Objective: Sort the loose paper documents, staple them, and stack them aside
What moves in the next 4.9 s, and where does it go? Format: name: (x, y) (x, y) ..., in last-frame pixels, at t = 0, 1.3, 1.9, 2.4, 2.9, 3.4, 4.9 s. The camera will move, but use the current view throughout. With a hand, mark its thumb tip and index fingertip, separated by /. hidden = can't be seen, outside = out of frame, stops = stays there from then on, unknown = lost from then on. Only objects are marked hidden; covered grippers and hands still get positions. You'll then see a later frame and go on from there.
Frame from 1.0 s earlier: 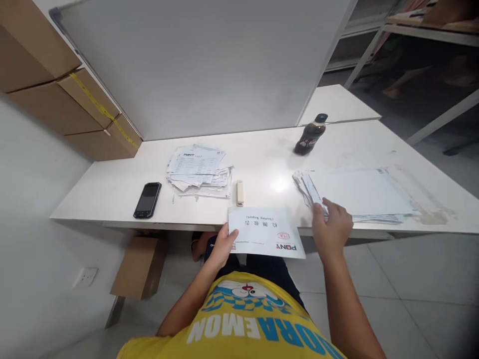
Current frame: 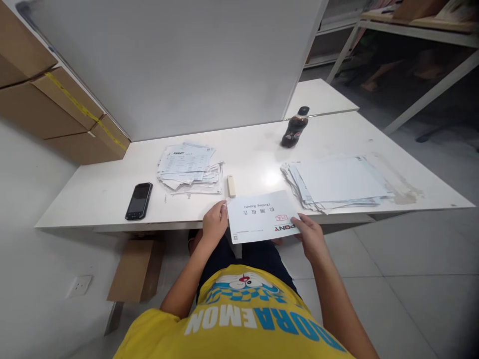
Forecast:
PONY testing report with cover page: (263, 216) hidden (335, 182) (336, 178) stops
PONY printed table sheets: (186, 160) (186, 160) (186, 160) (195, 163) (247, 200) (246, 198) (247, 208)
left hand: (227, 207)/(229, 202) (233, 205)/(240, 193) (220, 191)/(217, 175) (208, 182)/(212, 177) (215, 172)/(216, 163) (199, 179)/(202, 174) (196, 199)/(201, 199)

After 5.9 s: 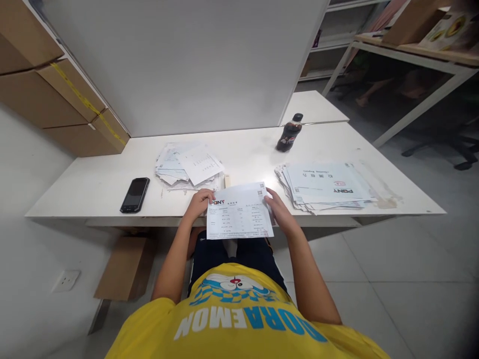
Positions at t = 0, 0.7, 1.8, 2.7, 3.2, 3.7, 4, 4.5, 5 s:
PONY printed table sheets: (239, 211) (243, 196) (239, 190) (250, 215) (251, 206) (302, 188) (319, 185) stops
PONY testing report with cover page: (201, 165) (201, 165) (201, 165) (201, 165) (201, 165) (201, 165) (201, 165) (198, 165) (232, 187)
left hand: (206, 202)/(210, 206) (208, 197)/(212, 190) (216, 199)/(214, 195) (227, 194)/(231, 182) (228, 195)/(234, 187) (225, 193)/(230, 183) (207, 182)/(204, 170) (204, 174)/(203, 173) (212, 186)/(215, 186)
right hand: (265, 196)/(262, 189) (274, 195)/(271, 192) (269, 196)/(267, 193) (280, 216)/(276, 211) (278, 209)/(275, 203) (333, 192)/(331, 183) (340, 188)/(350, 176) (257, 200)/(254, 193) (253, 197)/(249, 190)

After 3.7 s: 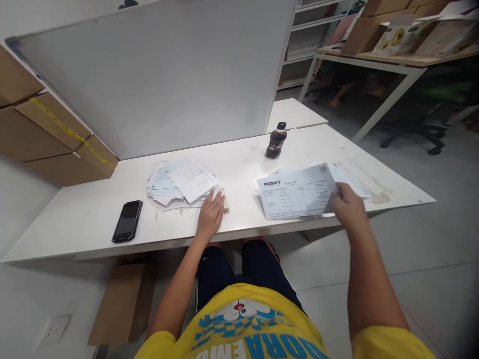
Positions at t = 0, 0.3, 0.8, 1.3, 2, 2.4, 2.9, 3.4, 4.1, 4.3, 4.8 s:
PONY printed table sheets: (298, 192) (314, 188) stops
PONY testing report with cover page: (193, 181) (193, 181) (191, 182) (228, 201) (230, 199) (237, 198) (238, 198) (237, 194) (236, 207) (235, 209) (237, 211)
left hand: (222, 208)/(226, 197) (202, 198)/(199, 185) (199, 190)/(198, 188) (208, 202)/(211, 201) (215, 206)/(217, 196) (255, 225)/(250, 206) (233, 213)/(232, 200) (241, 206)/(223, 189) (210, 214)/(198, 206) (209, 218)/(195, 210) (210, 218)/(197, 205)
right hand: (328, 194)/(324, 185) (334, 189)/(341, 176) (256, 211)/(252, 204) (251, 209)/(246, 202) (257, 206)/(251, 199) (256, 211)/(250, 207) (262, 202)/(258, 198) (258, 206)/(252, 201) (259, 212)/(257, 207) (259, 212)/(258, 204) (262, 214)/(258, 208)

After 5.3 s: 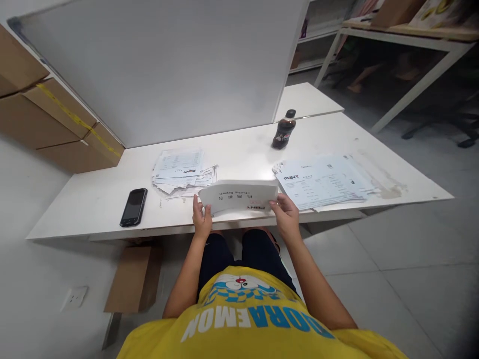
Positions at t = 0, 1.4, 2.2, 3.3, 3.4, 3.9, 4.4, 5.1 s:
PONY testing report with cover page: (239, 196) (316, 182) (317, 183) (317, 183) (317, 183) (317, 183) (317, 183) hidden
PONY printed table sheets: (180, 164) (180, 164) (181, 175) (239, 218) (248, 218) (261, 207) (260, 206) (311, 186)
left hand: (208, 206)/(191, 194) (207, 202)/(211, 200) (194, 192)/(195, 181) (206, 216)/(206, 207) (204, 212)/(201, 201) (231, 202)/(238, 196) (229, 207)/(237, 197) (207, 186)/(215, 175)
right hand: (270, 201)/(269, 197) (343, 181)/(349, 162) (285, 214)/(278, 212) (265, 212)/(262, 205) (274, 214)/(270, 205) (283, 205)/(281, 191) (279, 202)/(277, 188) (286, 203)/(284, 188)

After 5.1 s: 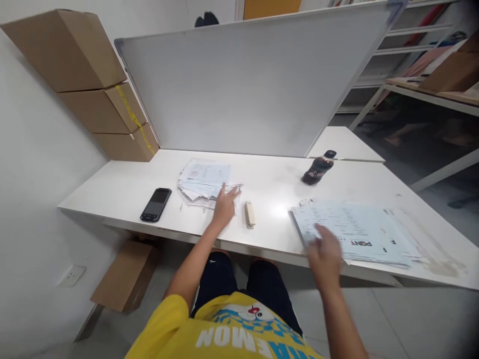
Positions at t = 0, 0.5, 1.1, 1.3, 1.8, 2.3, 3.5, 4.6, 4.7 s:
PONY printed table sheets: (348, 229) (359, 229) stops
printed form sheets with red stamp: (209, 174) (211, 173) (248, 197) (245, 213) (281, 219) (281, 218) (227, 238) (247, 238) (248, 230)
left hand: (232, 199)/(242, 190) (218, 181)/(219, 187) (214, 210)/(220, 206) (216, 214)/(220, 214) (232, 192)/(233, 187) (224, 180)/(224, 180) (200, 232)/(198, 230) (233, 229)/(225, 220) (229, 216)/(226, 212)
right hand: (314, 240)/(314, 223) (285, 232)/(295, 220) (285, 217)/(270, 212) (307, 233)/(265, 219) (291, 237)/(290, 233) (292, 237)/(291, 233) (261, 247)/(245, 239) (279, 243)/(266, 229) (280, 237)/(278, 217)

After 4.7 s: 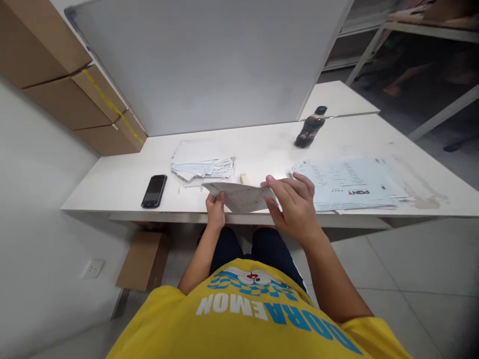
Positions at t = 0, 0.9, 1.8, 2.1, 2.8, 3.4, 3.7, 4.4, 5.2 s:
printed form sheets with red stamp: (239, 196) (253, 188) (282, 209) (283, 206) (343, 180) (352, 178) stops
printed form sheets with red stamp: hidden hidden (197, 152) (197, 152) (197, 152) (197, 152) (195, 152) (241, 184) (245, 177)
left hand: (222, 189)/(219, 187) (230, 198)/(228, 192) (249, 198)/(252, 186) (249, 199)/(253, 186) (225, 180)/(228, 170) (216, 170)/(210, 160) (212, 162)/(210, 158) (217, 193)/(217, 189) (214, 156)/(215, 155)
right hand: (269, 196)/(263, 176) (276, 194)/(277, 189) (315, 210)/(315, 195) (316, 206)/(313, 191) (326, 177)/(331, 168) (306, 179)/(308, 168) (305, 179)/(314, 166) (271, 186)/(252, 188) (260, 183)/(257, 178)

